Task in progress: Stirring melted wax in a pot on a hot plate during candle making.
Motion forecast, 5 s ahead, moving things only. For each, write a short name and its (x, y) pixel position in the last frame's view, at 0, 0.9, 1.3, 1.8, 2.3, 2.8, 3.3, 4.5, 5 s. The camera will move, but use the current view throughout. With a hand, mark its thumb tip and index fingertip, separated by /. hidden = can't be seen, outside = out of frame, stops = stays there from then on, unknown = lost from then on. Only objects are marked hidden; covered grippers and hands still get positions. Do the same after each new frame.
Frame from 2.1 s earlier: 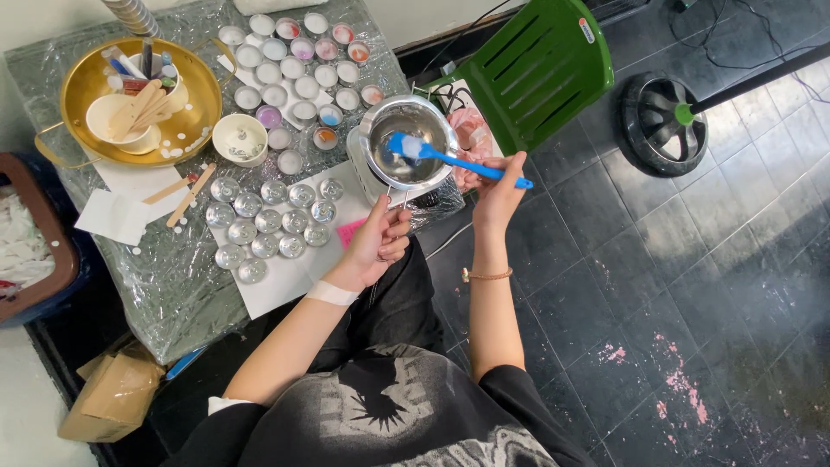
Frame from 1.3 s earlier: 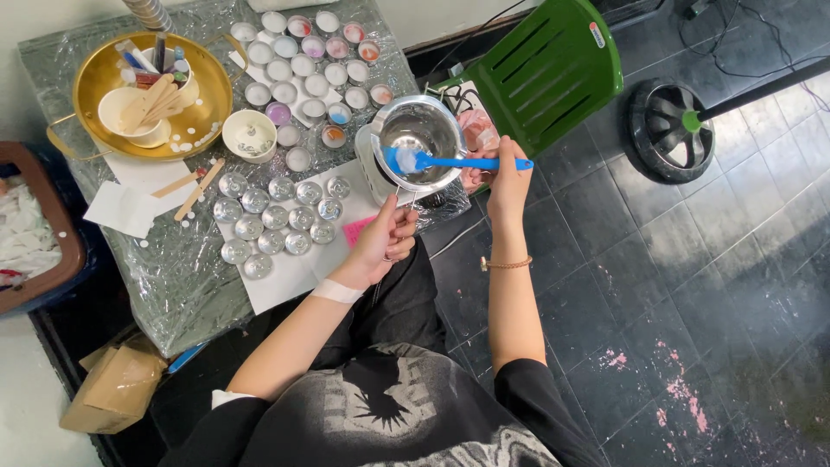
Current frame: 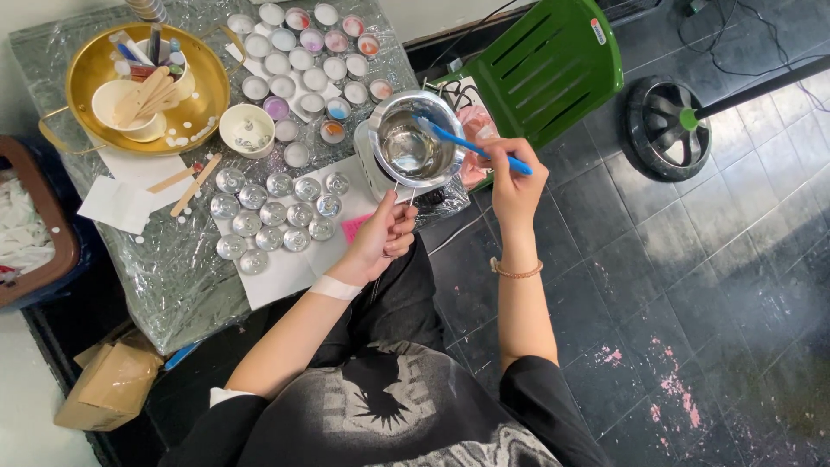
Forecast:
blue silicone spatula: (471, 147) (453, 154) (453, 151) (451, 149) (454, 149) (465, 174) (457, 189) (452, 158) (451, 162)
right hand: (506, 143)/(497, 148) (518, 148)/(491, 158) (517, 162)/(492, 166) (509, 160)/(486, 161) (511, 164)/(491, 168) (532, 183)/(502, 185) (492, 211)/(476, 207) (461, 135)/(454, 155) (455, 143)/(452, 162)

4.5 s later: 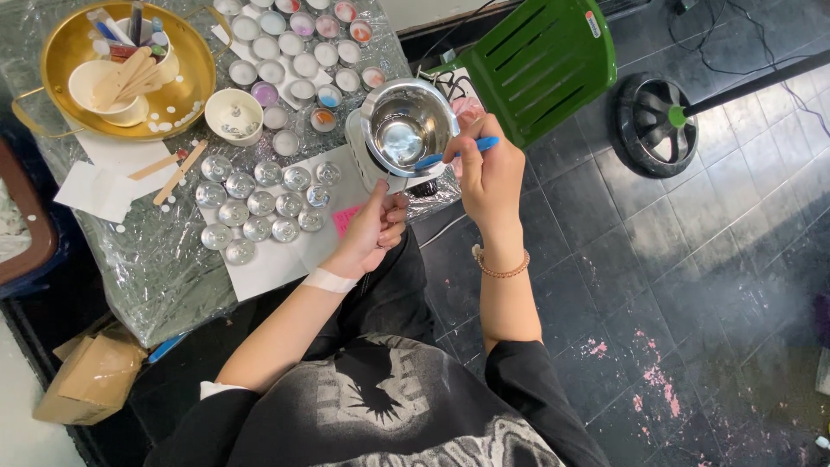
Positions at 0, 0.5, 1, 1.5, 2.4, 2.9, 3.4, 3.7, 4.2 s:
blue silicone spatula: (454, 153) (452, 157) (450, 181) (474, 175) (448, 168) (455, 164) (464, 147) (464, 154) (464, 156)
left hand: (380, 181)/(401, 207) (380, 182)/(403, 206) (382, 183)/(404, 208) (382, 183)/(405, 207) (382, 183)/(404, 209) (380, 181)/(404, 206) (387, 179)/(416, 209) (401, 210)/(405, 212) (303, 198)/(305, 189)
right hand: (464, 130)/(456, 150) (457, 137)/(453, 157) (456, 186)/(451, 190) (553, 182)/(507, 187) (487, 159)/(464, 180) (494, 149)/(469, 173) (510, 146)/(487, 149) (511, 154)/(491, 156) (507, 157)/(488, 160)

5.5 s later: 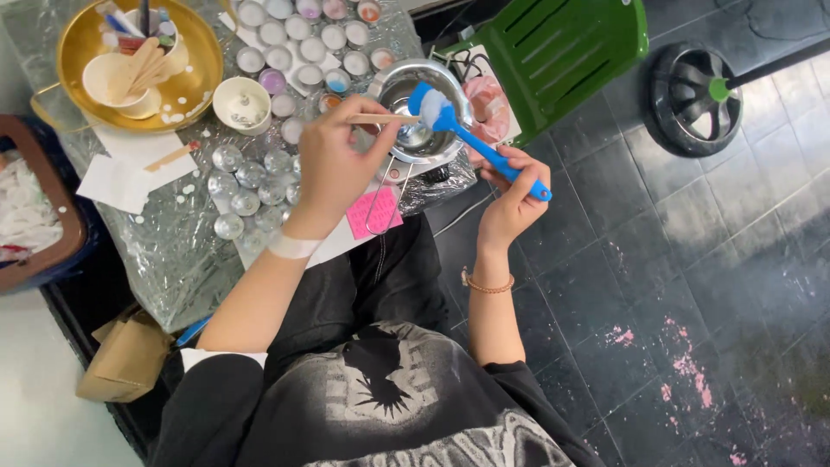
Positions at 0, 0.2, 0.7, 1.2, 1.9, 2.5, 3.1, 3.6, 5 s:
blue silicone spatula: (476, 144) (474, 150) (472, 154) (468, 158) (473, 156) (480, 162) (480, 161) (477, 159) (472, 162)
wooden craft stick: (379, 118) (399, 118) (430, 138) (443, 152) (436, 142) (451, 157) (457, 160) (455, 154) (437, 126)
left hand: (400, 121)/(389, 117) (423, 122)/(412, 123) (434, 140)/(426, 140) (437, 151)/(432, 148) (437, 145)/(427, 148) (449, 157)/(440, 158) (451, 161)/(444, 159) (451, 158)/(442, 158) (442, 132)/(430, 137)
right hand: (531, 164)/(509, 162) (524, 165)/(506, 166) (522, 178)/(498, 178) (508, 183)/(485, 182) (518, 188)/(492, 184) (529, 195)/(497, 189) (528, 191)/(494, 188) (526, 191)/(492, 188) (504, 190)/(474, 188)

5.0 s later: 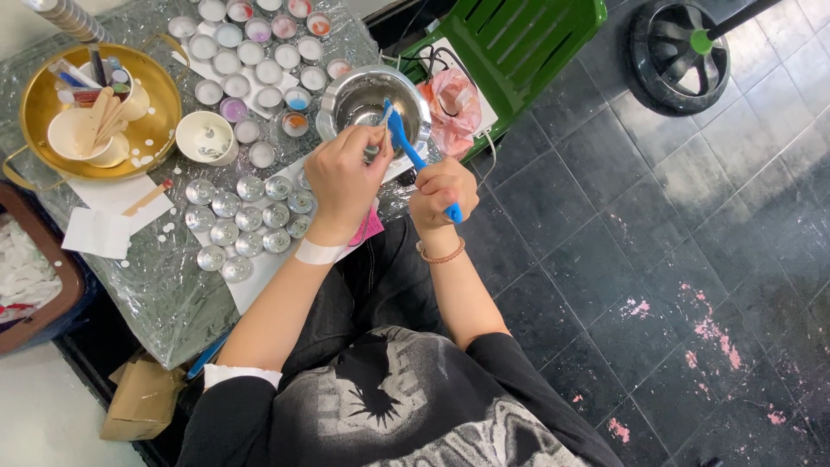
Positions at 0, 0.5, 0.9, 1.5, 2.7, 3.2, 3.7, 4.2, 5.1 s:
blue silicone spatula: (419, 161) (434, 150) (448, 149) (433, 134) (426, 140) (425, 138) (412, 145) (419, 157) (434, 143)
wooden craft stick: (379, 131) (347, 120) (342, 125) (322, 116) (164, 207) (143, 210) stops
left hand: (389, 136)/(377, 143) (365, 123)/(353, 129) (362, 124)/(352, 129) (339, 121)/(327, 124) (148, 225)/(146, 225) (335, 221)/(345, 212) (351, 197)/(386, 208) stops
right hand: (454, 185)/(429, 186) (483, 171)/(451, 174) (513, 168)/(481, 172) (471, 123)/(454, 133) (466, 137)/(458, 138) (443, 132)/(439, 133) (441, 137)/(437, 137) (443, 177)/(439, 174) (461, 131)/(458, 132)

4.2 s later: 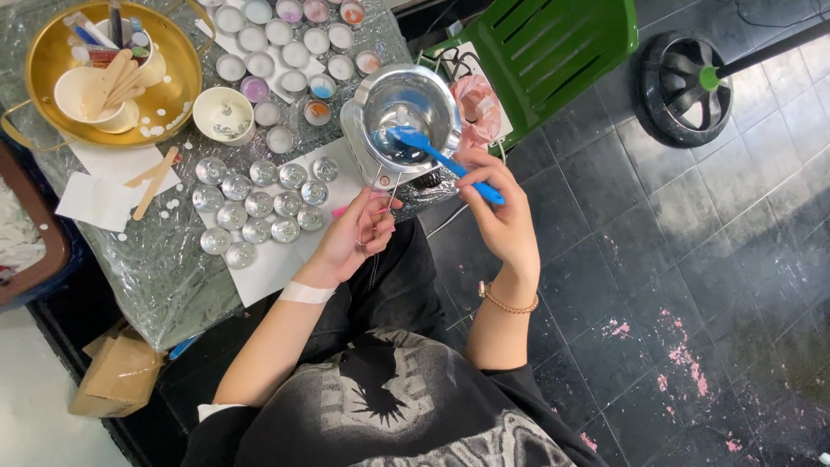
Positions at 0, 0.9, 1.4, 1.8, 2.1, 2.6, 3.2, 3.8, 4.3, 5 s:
blue silicone spatula: (446, 161) (465, 149) (438, 135) (439, 140) (440, 138) (448, 132) (481, 131) (447, 130) (459, 136) (458, 133)
right hand: (468, 184)/(464, 180) (494, 140)/(489, 141) (465, 131)/(464, 131) (470, 127)/(469, 130) (470, 128)/(469, 131) (464, 128)/(464, 129) (518, 100)/(512, 105) (491, 104)/(489, 110) (510, 132)/(504, 133) (513, 138)/(503, 138)

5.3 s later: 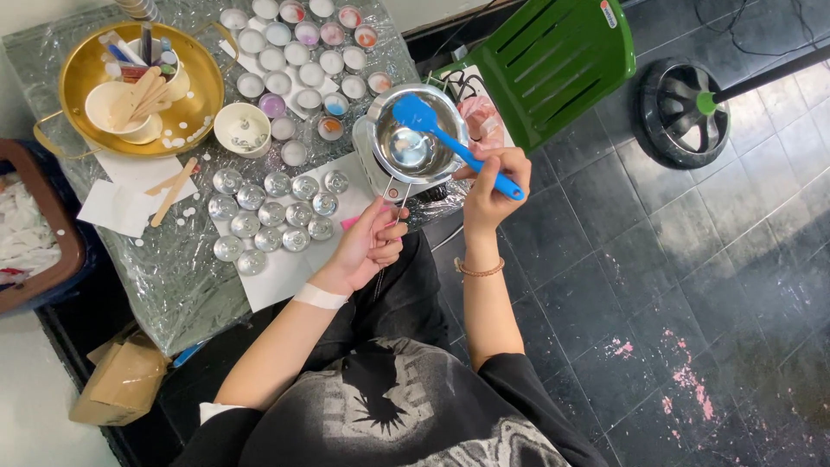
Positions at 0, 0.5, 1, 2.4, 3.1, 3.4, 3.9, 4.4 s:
right hand: (491, 156)/(488, 159) (495, 158)/(489, 160) (477, 152)/(474, 155) (490, 162)/(485, 160) (495, 145)/(487, 143) (497, 152)/(488, 151) (505, 156)/(497, 159) (481, 127)/(480, 138)

